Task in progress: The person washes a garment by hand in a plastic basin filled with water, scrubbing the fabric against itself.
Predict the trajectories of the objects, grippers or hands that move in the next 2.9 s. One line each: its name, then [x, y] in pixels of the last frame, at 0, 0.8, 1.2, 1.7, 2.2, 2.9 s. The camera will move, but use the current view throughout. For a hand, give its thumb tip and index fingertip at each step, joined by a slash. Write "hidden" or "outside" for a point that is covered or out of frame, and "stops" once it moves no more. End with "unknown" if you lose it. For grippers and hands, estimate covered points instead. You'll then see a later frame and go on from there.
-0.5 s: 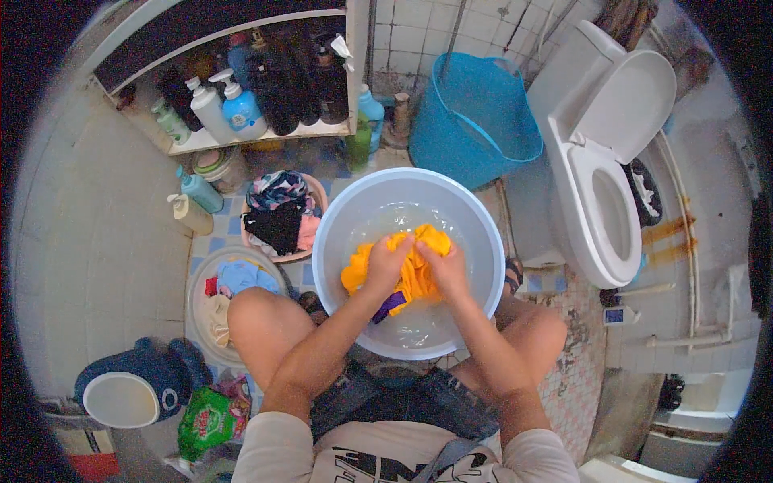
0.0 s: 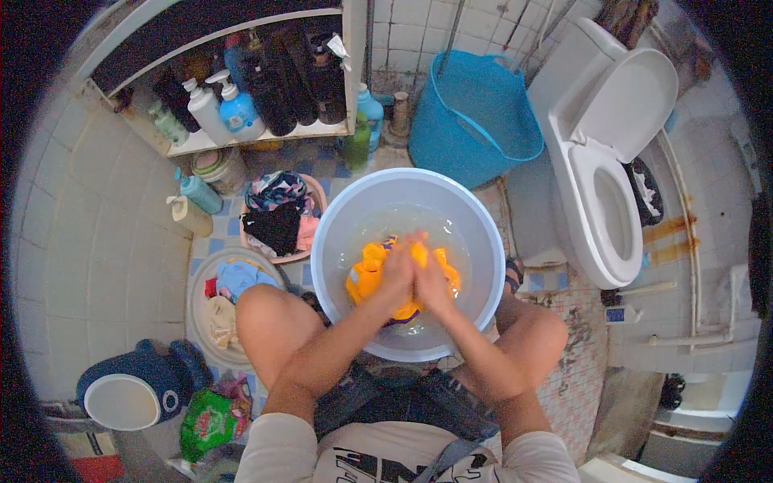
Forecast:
left hand: [412, 248]/[418, 252] [425, 252]/[438, 249] [423, 252]/[437, 246] [415, 251]/[429, 243] [408, 246]/[421, 241] [394, 242]/[406, 242]
right hand: [414, 260]/[419, 236] [438, 244]/[439, 225] [429, 247]/[432, 224] [421, 252]/[422, 233] [418, 257]/[419, 236] [405, 267]/[407, 243]

